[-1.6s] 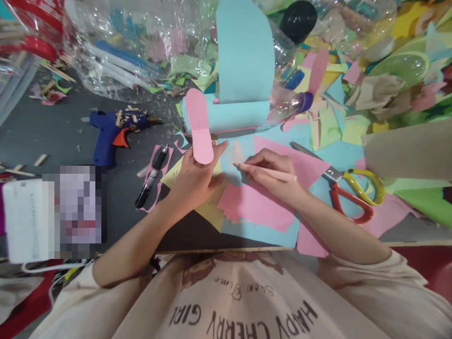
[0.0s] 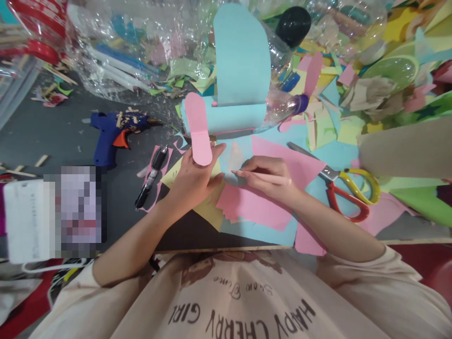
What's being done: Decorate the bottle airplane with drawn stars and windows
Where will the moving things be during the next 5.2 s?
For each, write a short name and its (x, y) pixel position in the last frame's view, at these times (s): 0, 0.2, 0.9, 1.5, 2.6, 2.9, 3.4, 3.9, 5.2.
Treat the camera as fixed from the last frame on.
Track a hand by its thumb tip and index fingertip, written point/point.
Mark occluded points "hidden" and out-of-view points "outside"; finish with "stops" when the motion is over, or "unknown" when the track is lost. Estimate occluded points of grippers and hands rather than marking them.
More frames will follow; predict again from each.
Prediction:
pale pink marker pen: (261, 176) (262, 178) (264, 171) (266, 171) (268, 174) (267, 175) (278, 160) (278, 157) (269, 162)
left hand: (218, 172)/(224, 148) (218, 172)/(224, 148) (218, 171)/(224, 148) (218, 171)/(225, 148) (218, 172)/(225, 148) (218, 172)/(224, 148) (218, 171)/(224, 148) (226, 180)/(235, 159) (226, 179)/(231, 158)
right hand: (240, 174)/(246, 182) (240, 174)/(247, 182) (241, 166)/(247, 175) (243, 166)/(249, 175) (243, 169)/(250, 179) (243, 169)/(251, 180) (257, 154)/(259, 161) (253, 147)/(262, 160) (244, 160)/(261, 171)

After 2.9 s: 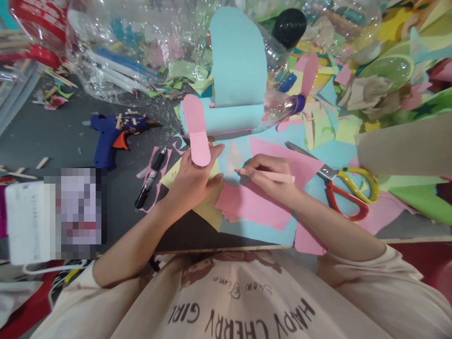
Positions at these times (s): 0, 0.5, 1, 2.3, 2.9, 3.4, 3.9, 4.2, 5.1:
pale pink marker pen: (265, 175) (276, 160) (276, 157) (268, 162) stops
left hand: (217, 172)/(223, 149) (217, 172)/(222, 149) (225, 180)/(234, 160) (225, 180)/(230, 159) stops
right hand: (241, 169)/(249, 180) (255, 154)/(257, 161) (250, 147)/(260, 160) (243, 160)/(259, 171) (246, 156)/(259, 170) (245, 159)/(262, 172) (241, 159)/(259, 172) (247, 153)/(261, 167) (245, 154)/(263, 168)

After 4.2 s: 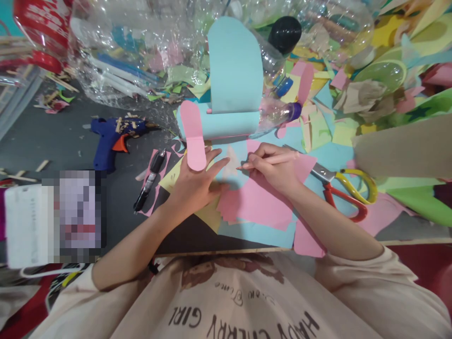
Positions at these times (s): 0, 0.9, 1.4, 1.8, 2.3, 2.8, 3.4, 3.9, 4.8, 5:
right hand: (245, 156)/(259, 169) (244, 156)/(261, 170) (247, 162)/(259, 173) (250, 154)/(263, 168) (245, 165)/(263, 174) (253, 150)/(254, 155) (245, 157)/(258, 170) (242, 168)/(264, 175) (245, 156)/(260, 169) (248, 157)/(264, 169)

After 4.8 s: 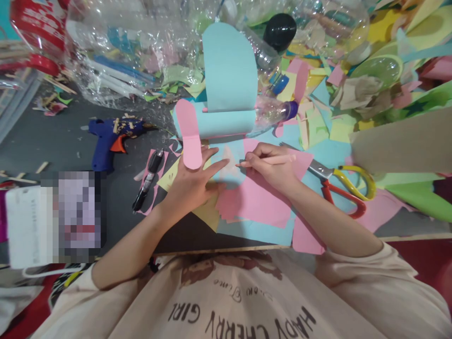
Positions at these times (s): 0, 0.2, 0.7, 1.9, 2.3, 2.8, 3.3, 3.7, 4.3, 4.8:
right hand: (242, 155)/(257, 167) (244, 156)/(261, 167) (245, 166)/(263, 172) (243, 155)/(259, 166) (247, 166)/(263, 172) (242, 158)/(257, 168) (242, 161)/(258, 169) (240, 159)/(256, 168) (243, 150)/(254, 161) (239, 153)/(250, 163)

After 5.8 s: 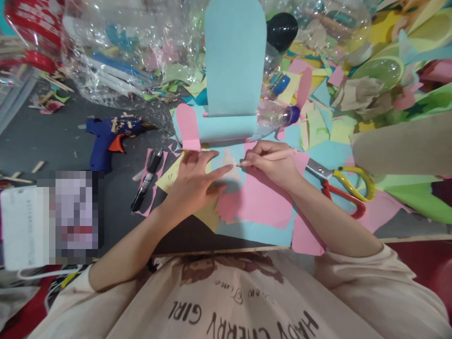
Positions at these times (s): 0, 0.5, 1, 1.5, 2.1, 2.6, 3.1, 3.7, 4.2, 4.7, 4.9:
right hand: (241, 154)/(253, 166) (242, 153)/(254, 164) (245, 149)/(257, 162) (245, 157)/(257, 165) (243, 155)/(258, 165) (246, 151)/(257, 161) (252, 150)/(263, 160) (247, 154)/(258, 164) stops

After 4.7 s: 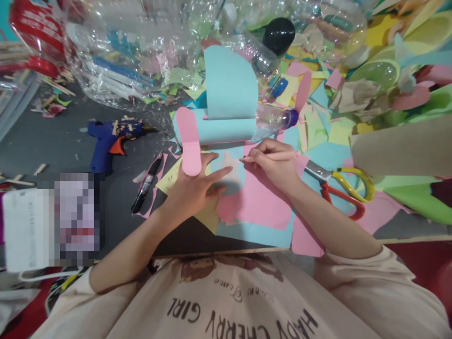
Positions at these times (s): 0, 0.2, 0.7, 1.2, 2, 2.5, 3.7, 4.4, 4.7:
pale pink marker pen: (268, 156) (268, 157) (269, 157) (270, 156) (245, 156) stops
left hand: (220, 185)/(232, 169) (219, 185)/(231, 168) (220, 184)/(231, 169) (220, 186)/(231, 170) (214, 176)/(214, 159) stops
right hand: (249, 152)/(261, 164) (248, 153)/(261, 164) (251, 152)/(263, 164) (253, 150)/(265, 162) (225, 155)/(227, 160) (219, 159)/(226, 166) (226, 160)/(237, 168) (222, 157)/(229, 165) (225, 158)/(236, 167)

